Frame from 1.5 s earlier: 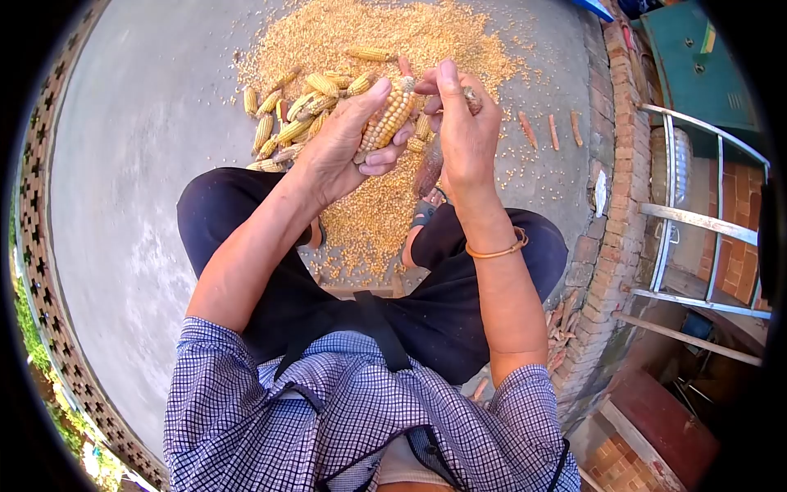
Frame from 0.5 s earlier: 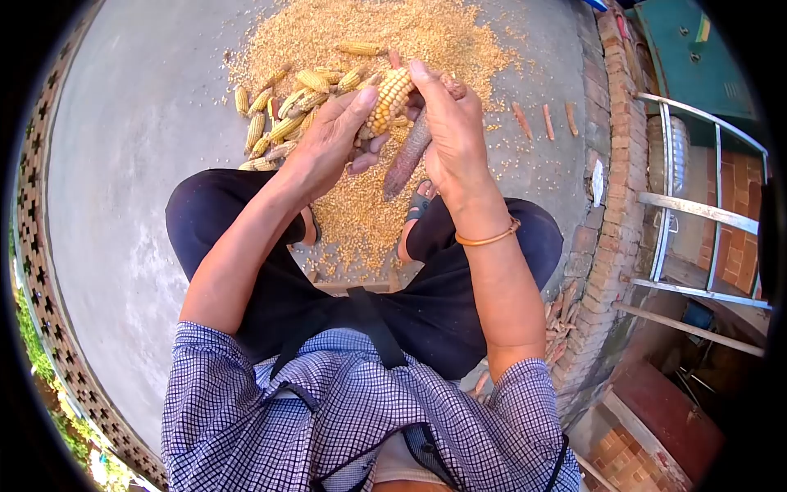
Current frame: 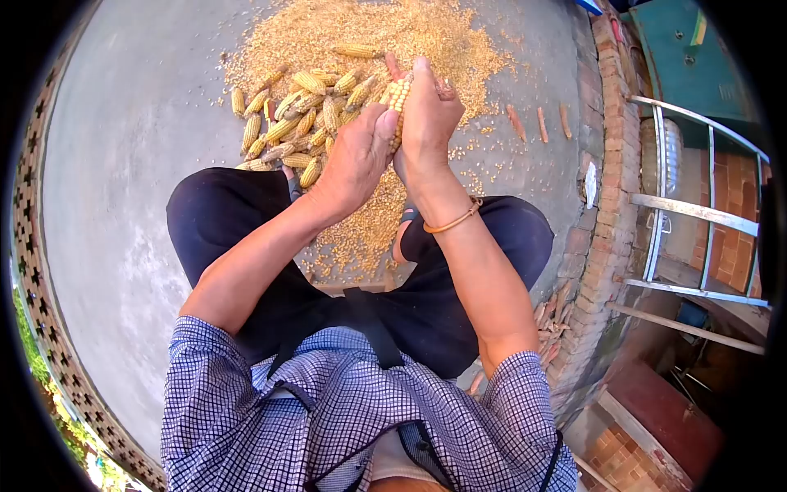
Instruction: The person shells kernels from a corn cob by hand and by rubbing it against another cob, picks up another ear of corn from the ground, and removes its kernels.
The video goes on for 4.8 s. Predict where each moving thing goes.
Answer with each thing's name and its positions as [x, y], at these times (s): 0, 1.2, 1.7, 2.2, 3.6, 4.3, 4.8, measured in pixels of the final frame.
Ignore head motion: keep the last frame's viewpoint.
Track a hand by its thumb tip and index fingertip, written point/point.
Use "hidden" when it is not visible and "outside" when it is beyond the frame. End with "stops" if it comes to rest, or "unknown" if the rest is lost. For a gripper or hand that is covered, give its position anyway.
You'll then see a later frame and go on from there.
small corn ear with pinkish core: [392, 108] [384, 94] [389, 91] [397, 104] [389, 106] [405, 109] [407, 109]
bare reddish corn cob: [402, 135] [398, 124] [399, 125] [413, 124] [407, 133] [422, 132] [424, 134]
left hand: [394, 113]/[396, 123] [388, 114]/[373, 109] [395, 112]/[387, 124] [406, 131]/[393, 138] [399, 115]/[385, 104] [409, 129]/[389, 134] [390, 106]/[395, 137]
right hand: [422, 61]/[402, 71] [413, 50]/[397, 63] [418, 42]/[403, 63] [415, 44]/[399, 72] [404, 54]/[397, 63] [425, 44]/[410, 81] [439, 40]/[418, 81]

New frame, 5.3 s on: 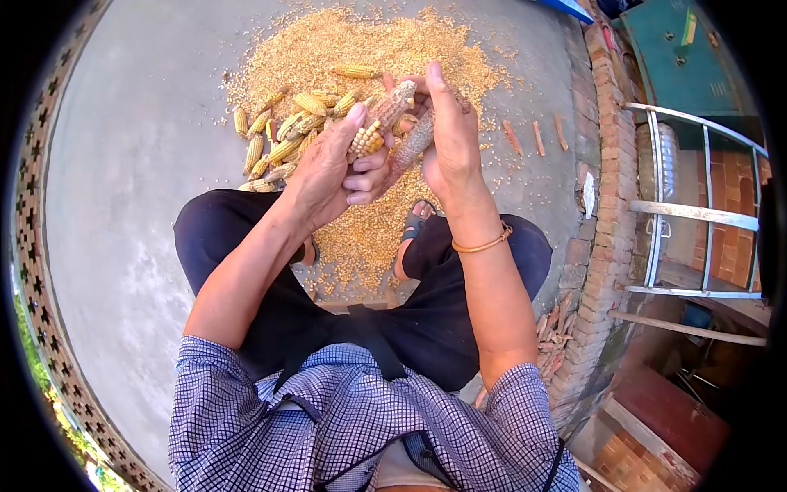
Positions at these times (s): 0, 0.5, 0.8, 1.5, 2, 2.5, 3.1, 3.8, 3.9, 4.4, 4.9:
small corn ear with pinkish core: [382, 119] [393, 144] [378, 119] [382, 119] [389, 121] [371, 100] [358, 112] [397, 138] [397, 146] [388, 129] [386, 145]
bare reddish corn cob: [419, 135] [428, 146] [413, 139] [401, 146] [405, 149] [398, 160] [413, 154] [406, 175] [408, 178] [406, 162] [405, 178]
left hand: [359, 104]/[389, 142] [384, 120]/[393, 161] [358, 107]/[386, 139] [370, 103]/[384, 128] [390, 129]/[400, 140] [375, 121]/[381, 104] [363, 113]/[361, 115] [396, 152]/[377, 155] [388, 162]/[379, 151] [390, 129]/[388, 152] [386, 165]/[365, 155]
right hand: [437, 69]/[403, 81] [421, 77]/[410, 106] [415, 76]/[400, 79] [391, 79]/[396, 71] [384, 90]/[397, 81] [406, 91]/[400, 89] [416, 84]/[408, 90] [418, 83]/[403, 102] [429, 82]/[413, 104] [414, 84]/[397, 98] [399, 94]/[388, 114]

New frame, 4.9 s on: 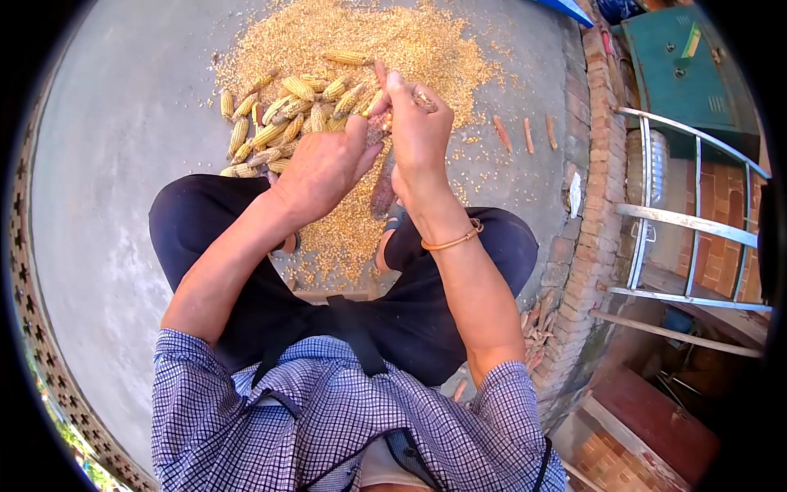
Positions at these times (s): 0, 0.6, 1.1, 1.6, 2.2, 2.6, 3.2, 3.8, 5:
small corn ear with pinkish core: [375, 132] [380, 124] [380, 131] [387, 137] [362, 116] [363, 112] [360, 106] [363, 109] [361, 101]
bare reddish corn cob: [393, 166] [392, 156] [400, 161] [399, 165] [402, 153] [396, 153] [391, 155] [387, 154] [391, 148]
left hand: [374, 152]/[353, 140] [392, 131]/[386, 143] [379, 121]/[385, 148] [384, 149]/[373, 131] [351, 96]/[382, 128] [355, 99]/[374, 127] [364, 112]/[362, 123] [370, 118]/[371, 130] [360, 103]/[376, 114]
right hand: [394, 78]/[381, 98] [434, 64]/[403, 79] [423, 71]/[397, 87] [434, 73]/[405, 87] [410, 77]/[392, 85] [390, 96]/[383, 88] [380, 107]/[372, 87] [383, 106]/[371, 87] [388, 105]/[372, 79]

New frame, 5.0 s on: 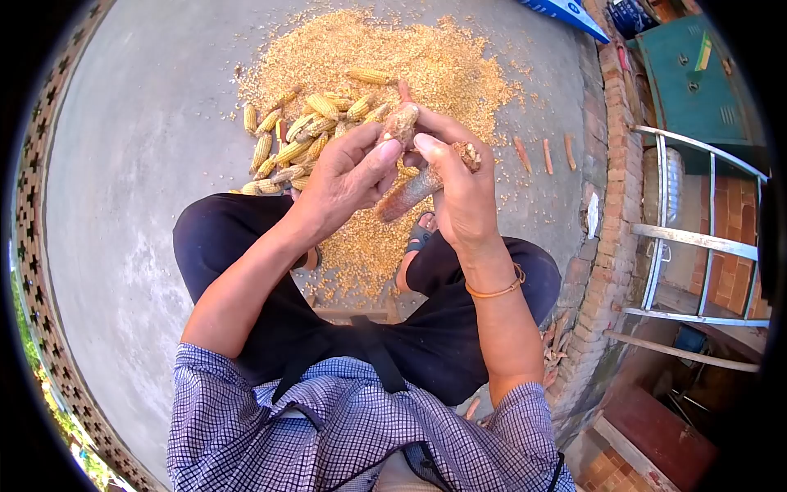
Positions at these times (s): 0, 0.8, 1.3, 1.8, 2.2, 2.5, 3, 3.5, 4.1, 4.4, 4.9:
small corn ear with pinkish core: [395, 135] [385, 162] [387, 171] [404, 160] [402, 158] [521, 117] hidden hidden hidden hidden hidden
bare reddish corn cob: [423, 184] [444, 181] [450, 185] [457, 185] [454, 185] [550, 165] hidden hidden hidden hidden hidden
plump yellow corn ear: hidden hidden hidden hidden hidden [435, 152] [435, 152] [435, 152] [435, 152] [437, 150] [432, 170]
left hand: [394, 139]/[408, 148] [369, 131]/[406, 183] [372, 128]/[414, 192] [381, 131]/[413, 169] [380, 133]/[407, 164] [323, 98]/[355, 105] [300, 83]/[328, 79] [310, 83]/[337, 78] [298, 90]/[324, 87] [301, 92]/[324, 90] [325, 91]/[347, 91]
right hand: [421, 142]/[406, 114] [416, 148]/[410, 133] [414, 160]/[404, 132] [438, 139]/[428, 126] [444, 134]/[432, 123] [562, 113]/[558, 105] [564, 358]/[569, 362] [504, 196]/[508, 192] [432, 179]/[432, 159] [423, 175]/[427, 157] [429, 187]/[428, 177]

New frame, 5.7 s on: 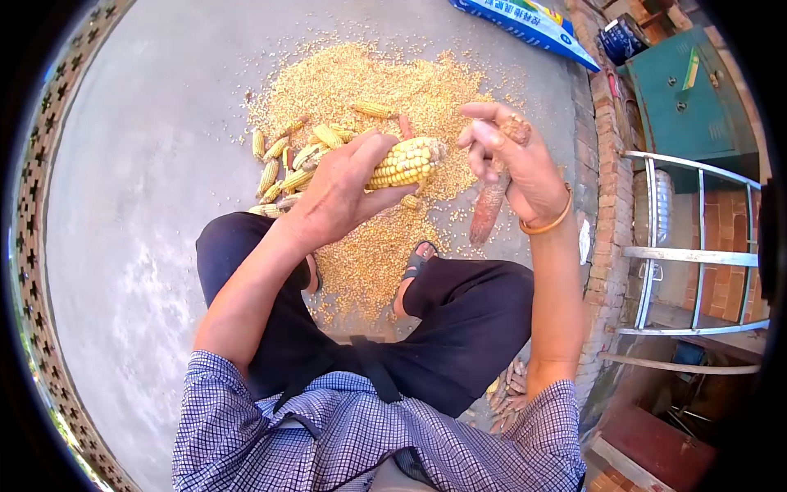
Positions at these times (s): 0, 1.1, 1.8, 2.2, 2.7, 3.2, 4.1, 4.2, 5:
bare reddish corn cob: [496, 182] [451, 188] [451, 180] [449, 178] [453, 183] [460, 185] [459, 186] [474, 176] [462, 189]
plump yellow corn ear: [398, 165] [379, 140] [401, 150] [398, 152] [400, 159] [402, 173] [410, 204] [410, 200] [401, 203]
left hand: [402, 189]/[396, 143] [351, 114]/[409, 139] [413, 176]/[404, 141] [413, 180]/[401, 133] [407, 181]/[399, 138] [411, 196]/[402, 155] [416, 212]/[410, 190] [416, 206]/[415, 192] [415, 193]/[420, 189]
right hand: [472, 134]/[459, 111] [450, 129]/[444, 123] [436, 146]/[432, 127] [434, 146]/[429, 128] [436, 150]/[434, 131] [437, 158]/[432, 142] [444, 181]/[441, 160] [446, 172]/[451, 154] [422, 187]/[418, 170]

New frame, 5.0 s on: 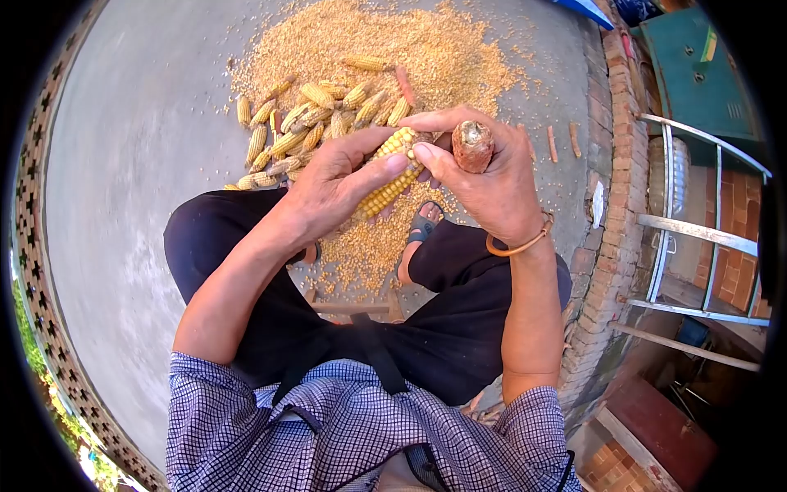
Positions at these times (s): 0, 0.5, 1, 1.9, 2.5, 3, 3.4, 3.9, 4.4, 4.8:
bare reddish corn cob: [472, 150] [439, 173] [484, 154] [494, 160] [466, 163] [461, 167] [443, 182] [440, 178] [470, 164] [459, 194]
plump yellow corn ear: [390, 171] [385, 187] [379, 183] [380, 186] [376, 195] [384, 187] [371, 157] [363, 138] [380, 167] [382, 186]
left hand: [409, 156]/[417, 149] [405, 173]/[408, 158] [392, 146]/[407, 162] [390, 139]/[410, 171] [384, 139]/[409, 166] [382, 138]/[415, 153] [349, 123]/[399, 108] [345, 118]/[365, 82] [365, 141]/[395, 109] [390, 177]/[412, 149]
right hand: [418, 147]/[412, 125] [420, 183]/[421, 152] [432, 146]/[429, 123] [451, 131]/[445, 109] [411, 157]/[411, 150] [424, 131]/[413, 131] [412, 130]/[401, 132] [399, 141]/[397, 116] [422, 138]/[423, 107] [426, 178]/[417, 147]

